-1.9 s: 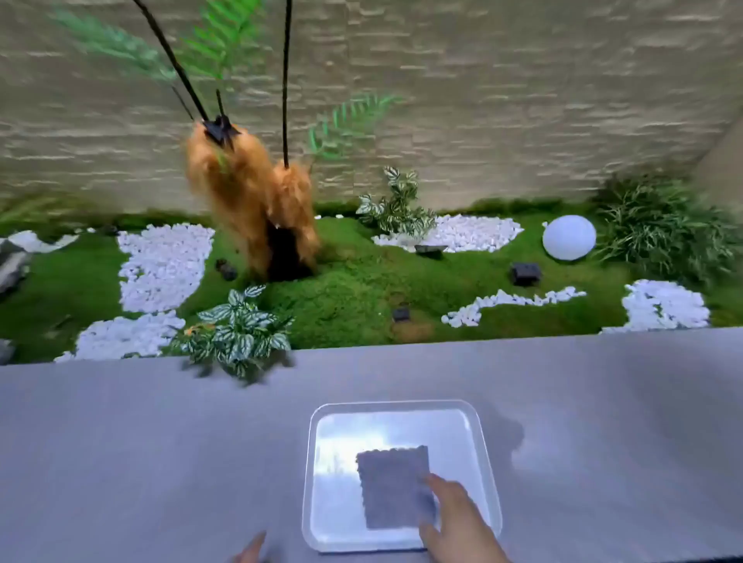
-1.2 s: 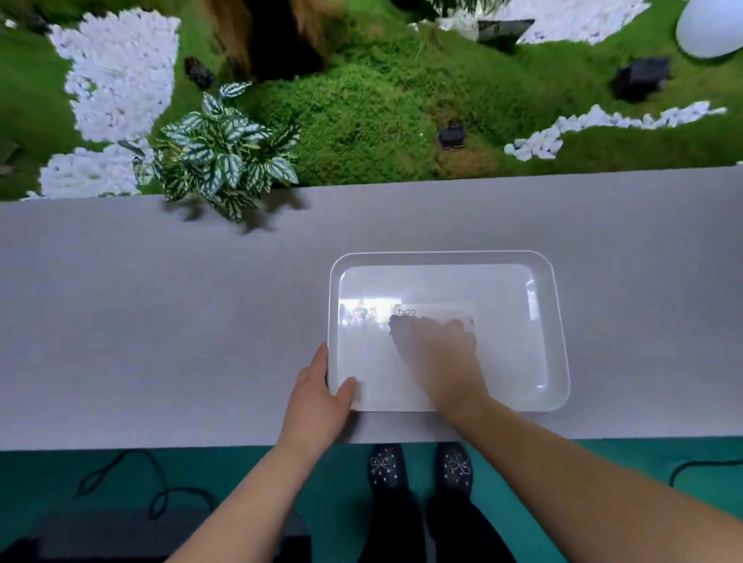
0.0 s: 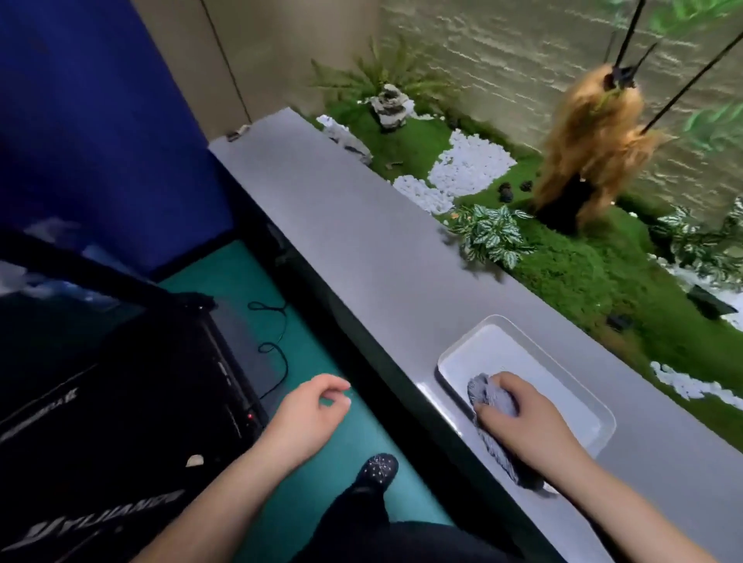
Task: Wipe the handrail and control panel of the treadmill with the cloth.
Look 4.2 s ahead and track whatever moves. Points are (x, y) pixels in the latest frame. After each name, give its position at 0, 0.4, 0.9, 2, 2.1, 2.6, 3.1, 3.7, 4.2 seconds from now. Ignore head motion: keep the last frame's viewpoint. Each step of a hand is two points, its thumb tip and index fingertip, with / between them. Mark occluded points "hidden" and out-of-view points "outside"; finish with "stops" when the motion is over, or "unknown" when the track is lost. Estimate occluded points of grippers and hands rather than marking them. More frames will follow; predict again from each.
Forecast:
grey cloth: (492, 416) (337, 474) outside outside outside outside outside outside outside
left hand: (347, 399)/(354, 389) outside/(162, 547) outside outside outside outside outside outside outside
right hand: (480, 408)/(494, 410) (320, 477)/(319, 475) outside outside outside outside outside unknown

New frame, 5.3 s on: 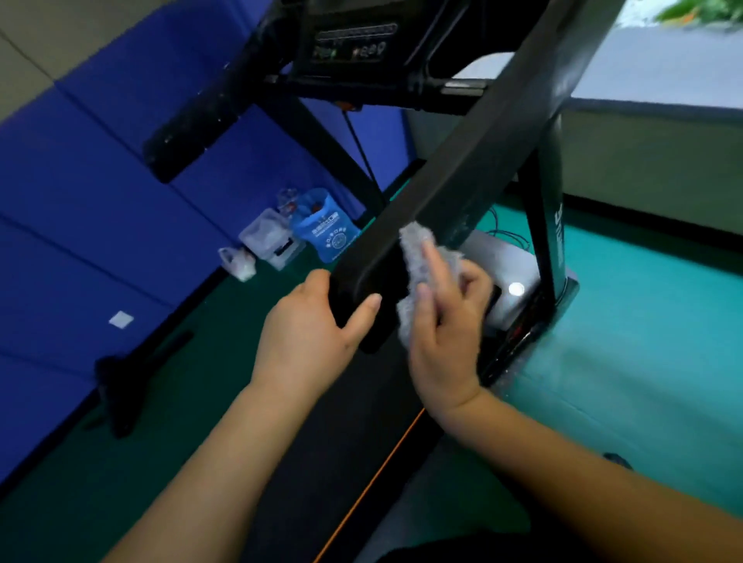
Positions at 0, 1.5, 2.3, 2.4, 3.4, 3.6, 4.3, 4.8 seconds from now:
grey cloth: (423, 273) (467, 208) (590, 39) (584, 48) (507, 191) (508, 185) (380, 370) (413, 194)
left hand: (374, 292)/(338, 294) (396, 230)/(380, 219) (400, 233)/(374, 222) stops
right hand: (423, 283)/(431, 247) (453, 210)/(464, 185) (583, 46)/(583, 50) (573, 61)/(574, 59) (519, 162)/(509, 154) (518, 171)/(528, 161) (390, 335)/(384, 305) (421, 221)/(412, 183)

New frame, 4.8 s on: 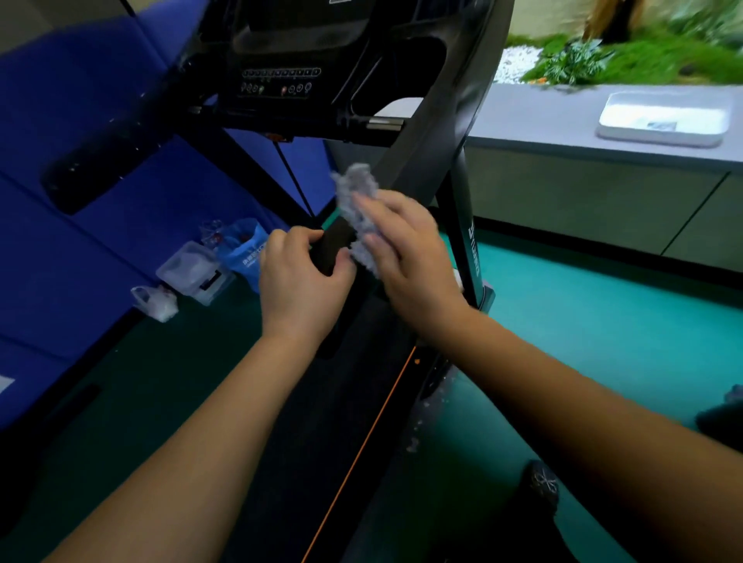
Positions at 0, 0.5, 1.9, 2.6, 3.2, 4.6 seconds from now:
grey cloth: (359, 209) (377, 151) outside outside outside (424, 32)
left hand: (345, 247)/(323, 238) (373, 211)/(343, 192) (482, 43)/(439, 56) (487, 41)/(450, 51) (489, 37)/(451, 50) (474, 69)/(428, 99)
right hand: (368, 232)/(357, 200) (396, 151)/(381, 145) outside outside outside (438, 24)/(425, 31)

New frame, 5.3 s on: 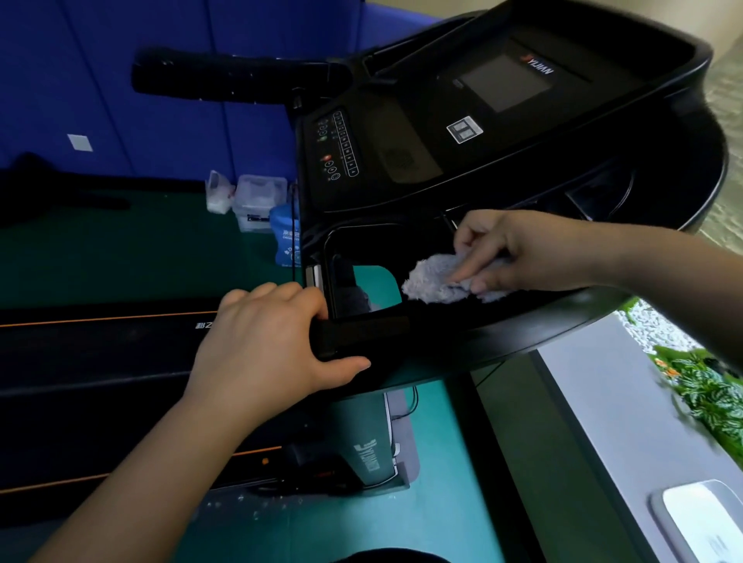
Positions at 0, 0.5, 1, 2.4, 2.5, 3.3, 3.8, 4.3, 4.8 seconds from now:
grey cloth: (445, 280) (338, 231) (302, 256) (439, 296) (410, 310) (537, 175) (471, 222) (543, 186) (549, 177)
left hand: (370, 364)/(325, 328) (314, 372)/(280, 322) (305, 368)/(260, 341) (309, 374)/(268, 334) (311, 374)/(279, 330) (469, 343)/(431, 281) (464, 338)/(426, 287) (464, 338)/(424, 290) (462, 336)/(421, 291)
right hand: (468, 291)/(447, 283) (361, 239)/(343, 227) (312, 265)/(301, 259) (456, 300)/(424, 289) (434, 318)/(400, 307) (560, 179)/(541, 165) (479, 229)/(471, 223) (542, 190)/(525, 178) (587, 189)/(559, 178)

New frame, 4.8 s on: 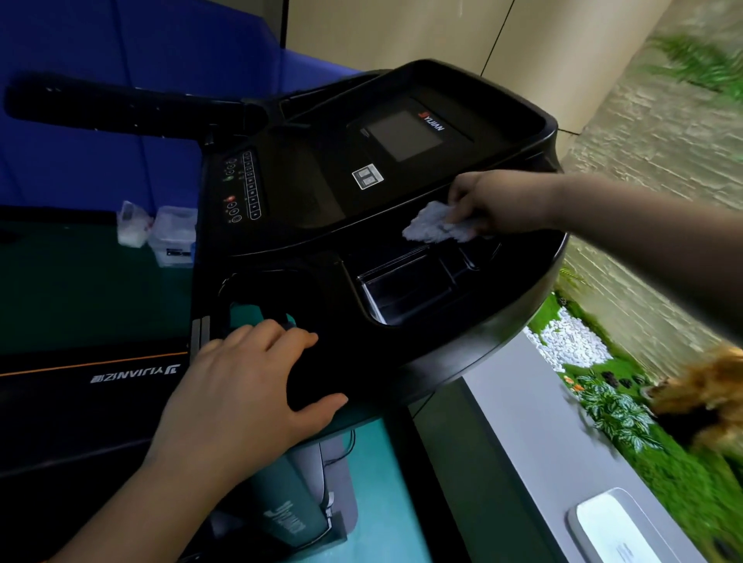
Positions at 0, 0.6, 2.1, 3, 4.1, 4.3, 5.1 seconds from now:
grey cloth: (439, 224) (410, 258) (417, 305) (394, 301) (433, 291) (434, 293) (369, 270)
right hand: (470, 236)/(448, 225) (445, 250)/(422, 256) (443, 302)/(428, 315) (403, 304)/(390, 304) (451, 277)/(432, 298) (456, 279)/(430, 289) (381, 282)/(370, 276)

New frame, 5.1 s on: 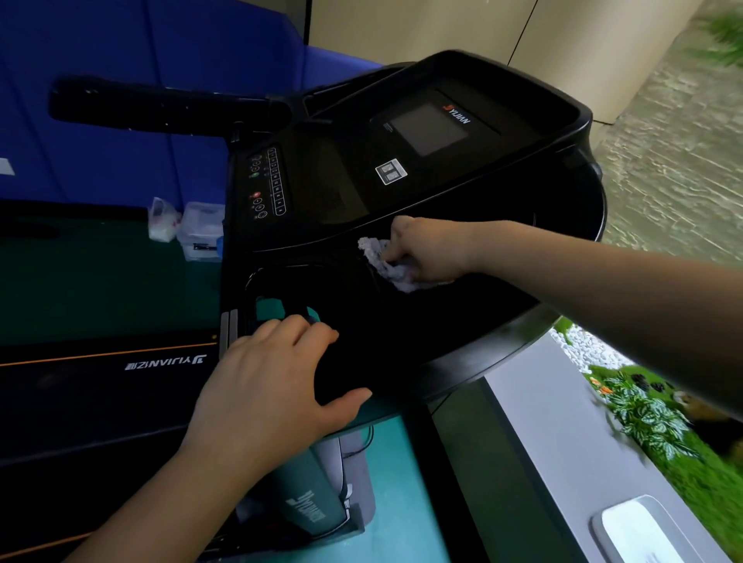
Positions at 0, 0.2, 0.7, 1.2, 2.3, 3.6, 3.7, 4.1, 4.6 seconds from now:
grey cloth: (392, 266) (400, 284) (457, 236) (537, 219) (473, 220) (417, 233) (391, 239) (154, 309) outside
left hand: (366, 388)/(331, 341) (365, 389)/(330, 343) (367, 391)/(331, 342) (364, 392)/(327, 346) (363, 390)/(328, 348) (343, 345)/(335, 312) (297, 307)/(300, 262) (177, 239)/(190, 214) outside
right hand: (405, 278)/(393, 272) (415, 297)/(415, 289) (480, 243)/(465, 242) (563, 197)/(536, 201) (505, 216)/(470, 215) (439, 237)/(419, 222) (401, 246)/(386, 226) (139, 296)/(130, 246) (18, 454)/(28, 412)

